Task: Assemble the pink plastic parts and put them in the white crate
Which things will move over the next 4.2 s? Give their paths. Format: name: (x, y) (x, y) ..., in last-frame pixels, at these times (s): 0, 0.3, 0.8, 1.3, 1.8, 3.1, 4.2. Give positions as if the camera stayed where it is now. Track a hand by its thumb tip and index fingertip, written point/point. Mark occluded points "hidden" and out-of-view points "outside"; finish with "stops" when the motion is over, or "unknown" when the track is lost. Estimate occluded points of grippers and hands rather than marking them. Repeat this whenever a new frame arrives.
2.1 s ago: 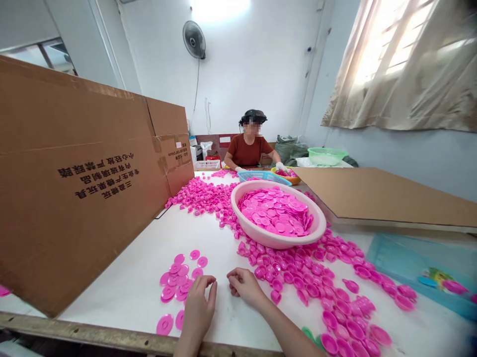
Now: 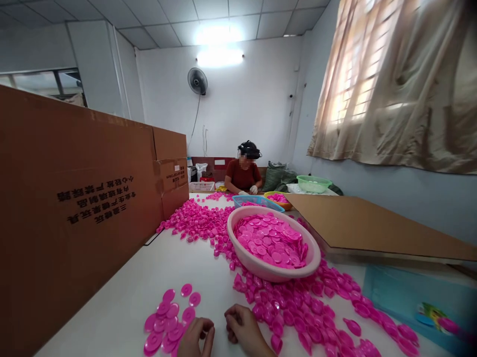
left hand: (213, 325)/(213, 330) (213, 326)/(214, 330) (212, 328)/(214, 330) (193, 328)/(191, 304) (200, 329)/(203, 329) (221, 322)/(222, 325) (213, 306)/(211, 316)
right hand: (226, 312)/(227, 316) (226, 313)/(227, 316) (226, 314)/(226, 315) (229, 310)/(228, 312) (245, 295)/(242, 281) (228, 322)/(229, 333) (225, 317)/(222, 322)

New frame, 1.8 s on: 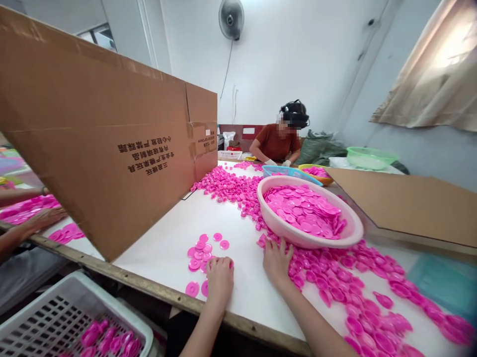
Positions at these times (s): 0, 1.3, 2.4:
left hand: (231, 264)/(233, 265) (249, 264)/(249, 267) (243, 252)/(240, 258)
right hand: (270, 251)/(268, 240) (254, 266)/(254, 273) (252, 262)/(249, 265)

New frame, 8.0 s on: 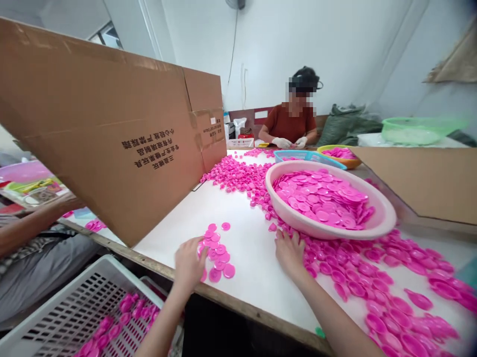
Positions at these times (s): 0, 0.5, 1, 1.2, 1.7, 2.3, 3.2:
pink plastic disc: hidden (248, 241) (262, 256) (262, 258) (263, 246) (264, 249) hidden
pink plastic cone: hidden (261, 258) (262, 262) (262, 262) (264, 243) (264, 245) hidden
left hand: (205, 246)/(204, 238) (244, 238)/(248, 240) (259, 250)/(261, 255) (260, 253)/(261, 259) (262, 249)/(262, 240) (264, 249)/(264, 244) (226, 245)/(226, 243)
right hand: (281, 239)/(278, 230) (269, 250)/(264, 244) (260, 254)/(258, 257) (262, 254)/(261, 260) (266, 249)/(263, 242) (265, 249)/(264, 247) (277, 251)/(271, 243)

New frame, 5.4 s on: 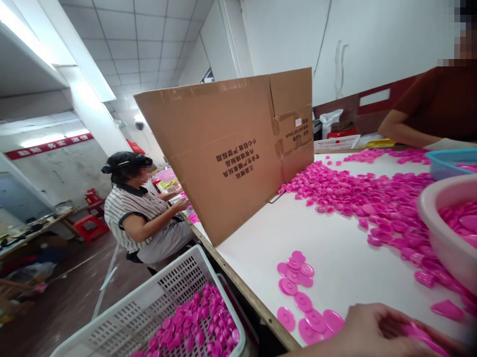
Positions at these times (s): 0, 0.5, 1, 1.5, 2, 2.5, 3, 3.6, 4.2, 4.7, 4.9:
pink plastic disc: (425, 339) (431, 345) (415, 356) hidden hidden hidden hidden hidden hidden hidden hidden
pink plastic cone: (417, 331) (430, 338) (415, 349) hidden hidden hidden hidden hidden hidden hidden hidden
pink plastic disc: hidden hidden hidden hidden (307, 274) (383, 331) (418, 350) outside outside (428, 350) hidden
pink plastic cone: hidden hidden hidden hidden outside outside outside outside (437, 353) (429, 342) hidden
left hand: outside/(418, 329) (442, 352)/(433, 333) outside/(421, 347) (255, 287)/(254, 272) (306, 273)/(308, 271) (387, 328)/(389, 331) (412, 338)/(407, 337) outside outside/(434, 354) outside/(429, 349) (300, 295)/(295, 278)

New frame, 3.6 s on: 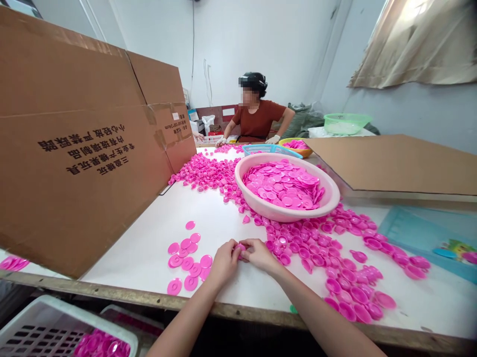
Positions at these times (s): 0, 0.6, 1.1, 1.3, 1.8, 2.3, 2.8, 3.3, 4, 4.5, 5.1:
pink plastic disc: (240, 252) (235, 245) (234, 242) hidden hidden hidden hidden hidden hidden hidden hidden
pink plastic cone: (241, 256) (235, 241) (233, 238) hidden hidden hidden hidden hidden hidden hidden hidden
pink plastic disc: hidden hidden hidden hidden hidden (199, 242) (230, 248) (237, 248) (240, 252) hidden hidden
pink plastic cone: hidden hidden hidden hidden hidden (243, 245) (239, 253) (238, 252) (240, 254) hidden hidden
left hand: (239, 247)/(241, 250) (236, 246)/(236, 243) (235, 244)/(235, 242) (177, 259)/(174, 249) (196, 244)/(194, 234) (199, 241)/(201, 236) (233, 253)/(233, 240) (239, 255)/(239, 246) (235, 232)/(235, 230) (236, 235)/(235, 240) (168, 258)/(166, 251)
right hand: (239, 251)/(237, 244) (236, 248)/(236, 242) (235, 248)/(234, 241) (254, 232)/(250, 226) (275, 235)/(264, 226) (240, 245)/(239, 239) (242, 241)/(237, 239) (240, 246)/(237, 245) (234, 246)/(240, 246) (235, 249)/(234, 253) (267, 245)/(257, 241)

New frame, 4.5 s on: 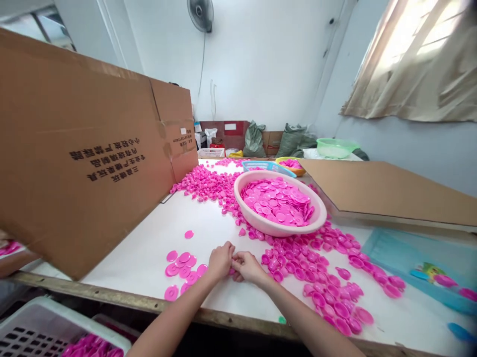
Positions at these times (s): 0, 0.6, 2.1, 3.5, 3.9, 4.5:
pink plastic disc: hidden (171, 257) (234, 262) hidden hidden hidden
pink plastic disc: hidden hidden hidden hidden (196, 257) (233, 253)
left hand: (233, 244)/(232, 249) (170, 262)/(167, 256) (238, 254)/(233, 253) (95, 311)/(81, 326) (198, 259)/(200, 255) (231, 248)/(231, 248)
right hand: (232, 258)/(230, 261) (261, 256)/(252, 252) (235, 258)/(235, 259) unknown

